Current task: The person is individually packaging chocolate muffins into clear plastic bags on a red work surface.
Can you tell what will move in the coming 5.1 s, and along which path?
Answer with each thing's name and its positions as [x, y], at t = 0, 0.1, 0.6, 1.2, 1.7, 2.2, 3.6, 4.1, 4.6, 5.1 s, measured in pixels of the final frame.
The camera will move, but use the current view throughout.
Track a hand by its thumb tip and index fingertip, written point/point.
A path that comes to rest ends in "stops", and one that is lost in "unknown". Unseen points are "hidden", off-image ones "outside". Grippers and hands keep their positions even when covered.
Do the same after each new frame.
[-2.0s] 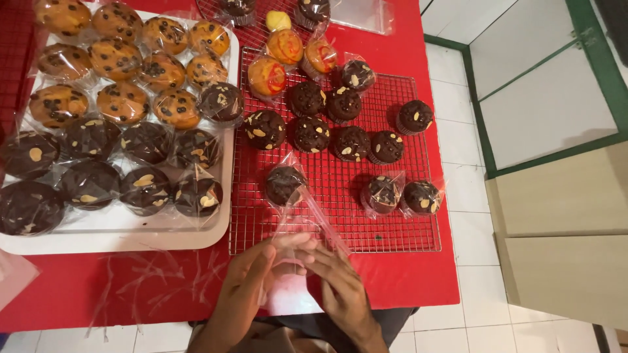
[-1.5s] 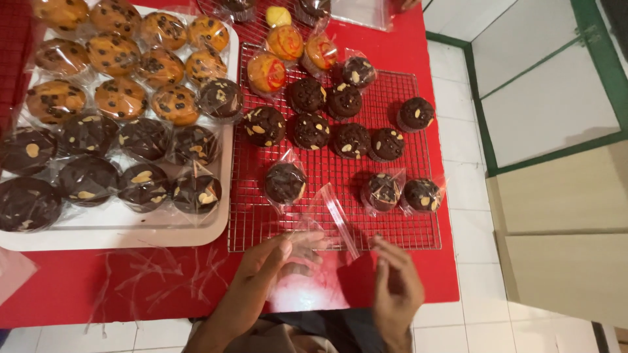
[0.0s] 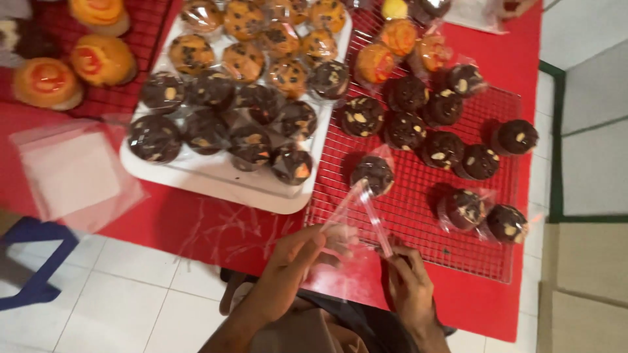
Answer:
clear plastic bag: [351, 240] [344, 244] [320, 238] [338, 228] [392, 241] [402, 247] [393, 257] [401, 259] [398, 260] [406, 264]
left hand: [323, 236]/[348, 237] [314, 244]/[345, 238] [283, 245]/[310, 232] [302, 235]/[337, 230] [290, 213]/[344, 216] [392, 242]/[396, 235] [398, 285]/[401, 241] [415, 263]/[430, 219] [412, 264]/[431, 219] [416, 263]/[438, 217]
right hand: [389, 263]/[382, 254] [355, 263]/[350, 249] [275, 238]/[274, 214] [373, 237]/[357, 219] [432, 246]/[428, 242] [421, 273]/[422, 270] [434, 282]/[410, 252] [438, 275]/[416, 253] [433, 276]/[419, 247] [439, 276]/[421, 256]

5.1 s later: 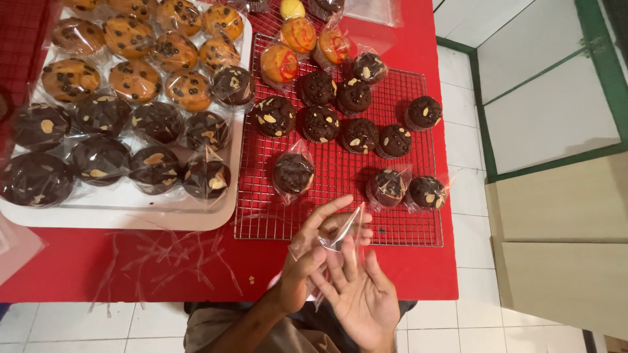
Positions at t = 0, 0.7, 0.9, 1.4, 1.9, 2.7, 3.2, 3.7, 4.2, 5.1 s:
clear plastic bag: [332, 250] [333, 255] [335, 254] [334, 248] [287, 211] [277, 203] [295, 198] [311, 211] [332, 217] [373, 229]
chocolate muffin with almond flakes: [394, 141] [394, 141] [394, 141] [394, 141] [394, 141] [428, 123] [408, 284] [354, 272] [364, 276] [380, 275]
left hand: [324, 247]/[349, 199] [335, 240]/[355, 212] [327, 244]/[366, 221] [324, 230]/[350, 205] [261, 200]/[296, 172] [248, 193]/[290, 161] [266, 184]/[306, 153] [288, 197]/[330, 166] [334, 231]/[344, 171] [376, 273]/[376, 228]
right hand: [373, 254]/[350, 239] [383, 257]/[347, 234] [388, 258]/[358, 218] [394, 260]/[336, 226] [456, 225]/[453, 221] [420, 144]/[431, 117] [412, 323]/[431, 267] [347, 301]/[367, 249] [351, 301]/[388, 248] [355, 278]/[411, 281]

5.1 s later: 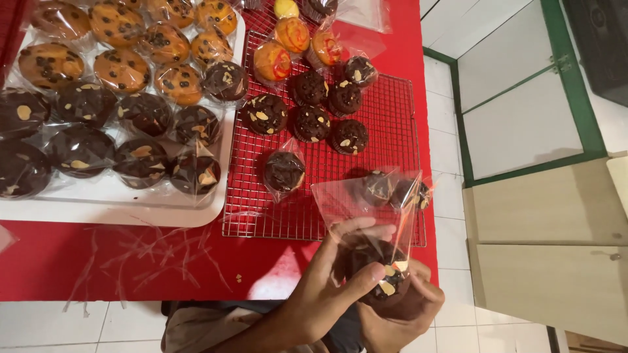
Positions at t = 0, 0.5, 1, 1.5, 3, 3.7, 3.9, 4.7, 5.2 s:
clear plastic bag: [371, 227] [406, 224] [412, 233] [406, 233] [405, 242] [435, 239] [435, 238] [399, 243] [400, 231]
chocolate muffin with almond flakes: [379, 272] [393, 270] [410, 278] [399, 279] [395, 269] [424, 271] [427, 273] [404, 270] [402, 267]
left hand: [376, 269]/[374, 226] [363, 270]/[376, 256] [383, 278]/[385, 276] [406, 279]/[379, 230] [417, 281]/[396, 230] [384, 273]/[406, 264] [395, 281]/[405, 272] [444, 296]/[410, 221] [422, 282]/[401, 211]
right hand: [352, 276]/[406, 278] [362, 277]/[424, 279] [375, 281]/[438, 291] [377, 268]/[431, 300] [391, 277]/[428, 280] [394, 277]/[450, 279] [398, 288]/[451, 283] [422, 283]/[431, 289] [381, 273]/[435, 277]

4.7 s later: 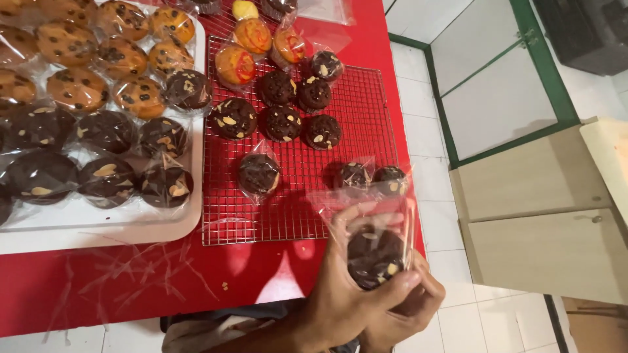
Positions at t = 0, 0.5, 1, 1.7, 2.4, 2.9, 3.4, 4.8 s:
clear plastic bag: [371, 230] [369, 219] [369, 222] [405, 216] [395, 216] [409, 214] [409, 214] [401, 217]
chocolate muffin with almond flakes: [376, 257] [374, 254] [372, 249] [401, 248] [399, 251] [407, 248] [406, 251] [397, 248]
left hand: [412, 277]/[377, 208] [387, 266]/[368, 199] [403, 266]/[372, 210] [361, 257]/[367, 251] [381, 280]/[377, 262] [383, 263]/[385, 253] [373, 248]/[367, 227] [386, 280]/[394, 260]
right hand: [399, 267]/[408, 272] [358, 262]/[410, 260] [367, 262]/[405, 259] [375, 259]/[430, 258] [392, 289]/[432, 255] [389, 272]/[440, 259] [394, 281]/[441, 249] [386, 276]/[433, 251]

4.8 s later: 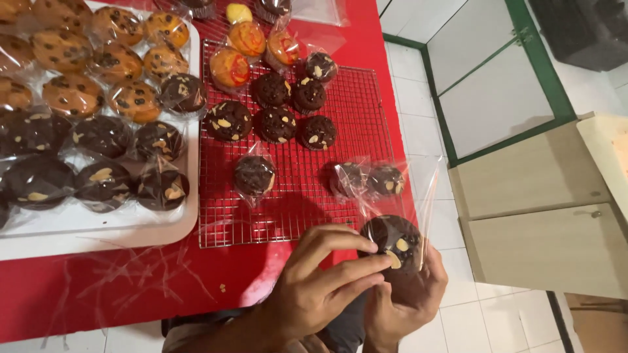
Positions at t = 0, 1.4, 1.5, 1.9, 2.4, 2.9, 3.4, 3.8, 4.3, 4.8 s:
clear plastic bag: [394, 214] [386, 218] [388, 217] [368, 211] [357, 212] [363, 213] [348, 213] [357, 222] [356, 213] [357, 212]
chocolate muffin with almond flakes: [391, 245] [393, 250] [394, 249] [378, 250] [364, 242] [376, 251] [359, 241] [366, 245] [365, 240] [367, 234]
left hand: [379, 276]/[387, 256] [365, 260]/[376, 255] [369, 262]/[376, 256] [355, 238]/[350, 183] [392, 254]/[361, 191] [372, 266]/[367, 198] [390, 254]/[353, 187] [401, 268]/[356, 200] [377, 241]/[366, 200] [393, 254]/[363, 200]
right hand: [381, 273]/[428, 247] [376, 268]/[426, 248] [378, 267]/[428, 248] [379, 278]/[403, 235] [381, 274]/[400, 233] [384, 287]/[407, 253] [375, 258]/[389, 255] [401, 262]/[407, 254] [359, 257]/[410, 252] [378, 251]/[410, 252]

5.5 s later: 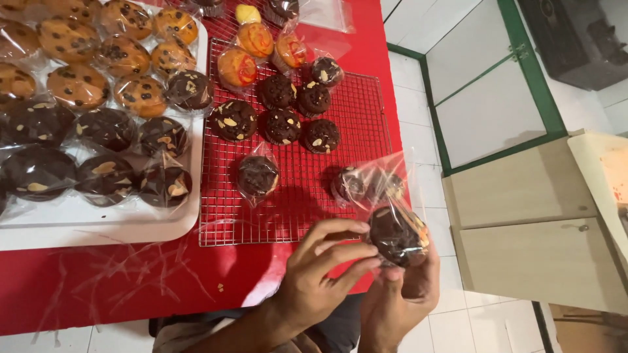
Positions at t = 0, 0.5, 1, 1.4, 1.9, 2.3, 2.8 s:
clear plastic bag: [391, 208] [388, 211] [389, 209] [401, 213] [407, 215] [411, 214] [411, 224]
chocolate muffin with almond flakes: [397, 235] [389, 237] [387, 237] [395, 241] [399, 244] [400, 246] [401, 250]
left hand: [376, 266]/[374, 251] [371, 257]/[364, 242] [374, 267]/[358, 241] [365, 255]/[361, 239] [375, 248]/[368, 247] [385, 264]/[384, 252] [382, 261]/[380, 253]
right hand: [394, 272]/[428, 232] [383, 267]/[417, 240] [392, 265]/[412, 228] [391, 275]/[423, 238] [386, 275]/[427, 246] [384, 275]/[432, 251] [377, 281]/[435, 257]

